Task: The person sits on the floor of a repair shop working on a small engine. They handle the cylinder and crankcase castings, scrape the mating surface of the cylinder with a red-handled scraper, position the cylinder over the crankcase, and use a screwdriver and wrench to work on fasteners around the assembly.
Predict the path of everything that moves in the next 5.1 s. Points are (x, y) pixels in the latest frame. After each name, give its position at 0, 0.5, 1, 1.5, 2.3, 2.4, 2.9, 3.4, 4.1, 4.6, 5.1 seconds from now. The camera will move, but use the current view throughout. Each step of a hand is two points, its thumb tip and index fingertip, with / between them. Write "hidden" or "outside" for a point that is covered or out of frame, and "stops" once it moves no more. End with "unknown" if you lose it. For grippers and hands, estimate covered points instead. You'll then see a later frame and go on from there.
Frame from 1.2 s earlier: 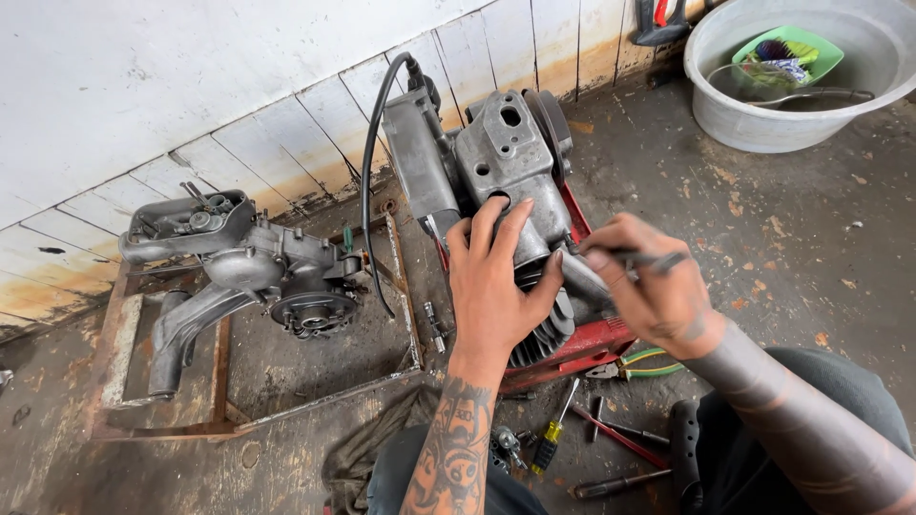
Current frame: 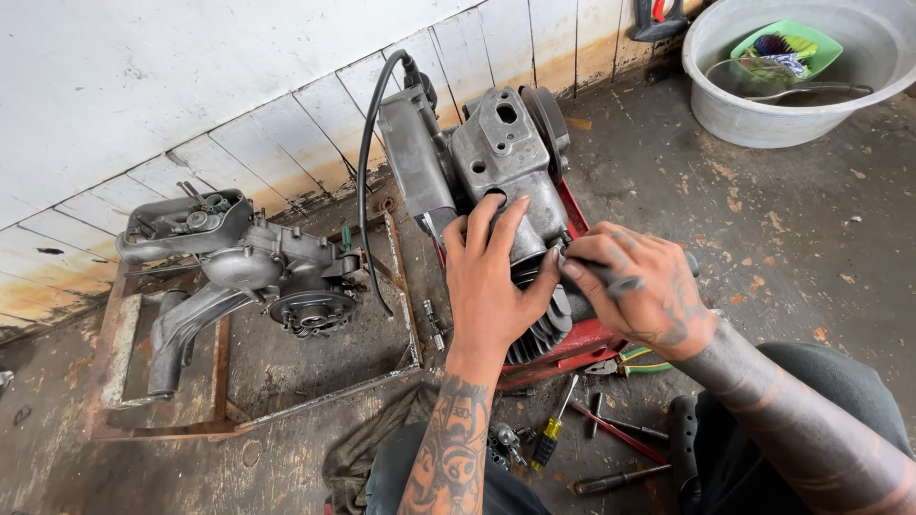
metal wrench: (598, 270) (610, 233) (628, 217) (633, 227) (594, 242) (606, 235) (631, 257) (595, 239) (618, 270) (599, 240) (631, 220)
right hand: (574, 260)/(570, 252) (614, 217)/(596, 226) (602, 219)/(591, 226) (593, 233)/(584, 232) (600, 227)/(584, 235) (606, 221)/(589, 231) (586, 255)/(575, 247) (600, 223)/(583, 234) (581, 263)/(572, 256) (608, 226)/(592, 231) (592, 234)/(591, 230)

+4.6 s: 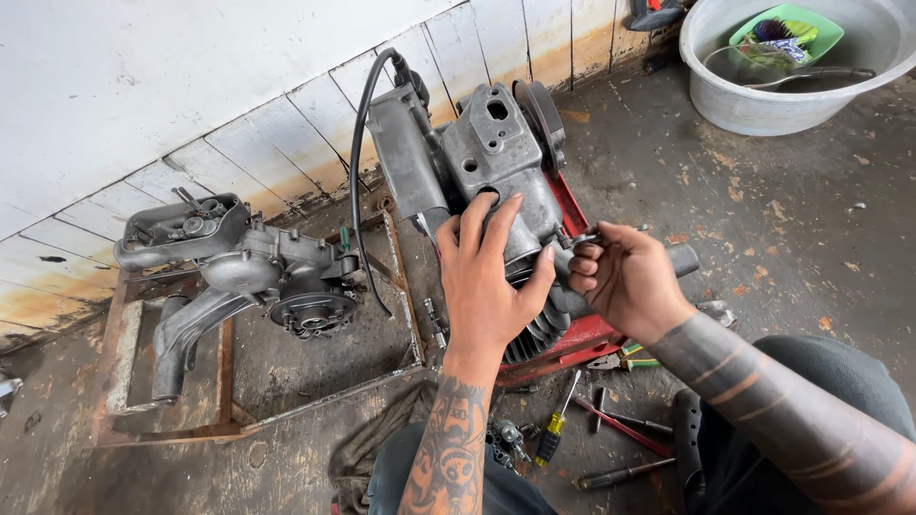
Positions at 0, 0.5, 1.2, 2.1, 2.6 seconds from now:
metal wrench: (600, 236) (632, 216) (612, 224) (646, 232) (592, 235)
right hand: (608, 221)/(592, 227) (591, 231)/(590, 226) (623, 208)/(612, 224) (597, 231)/(592, 225) (597, 221)/(605, 241)

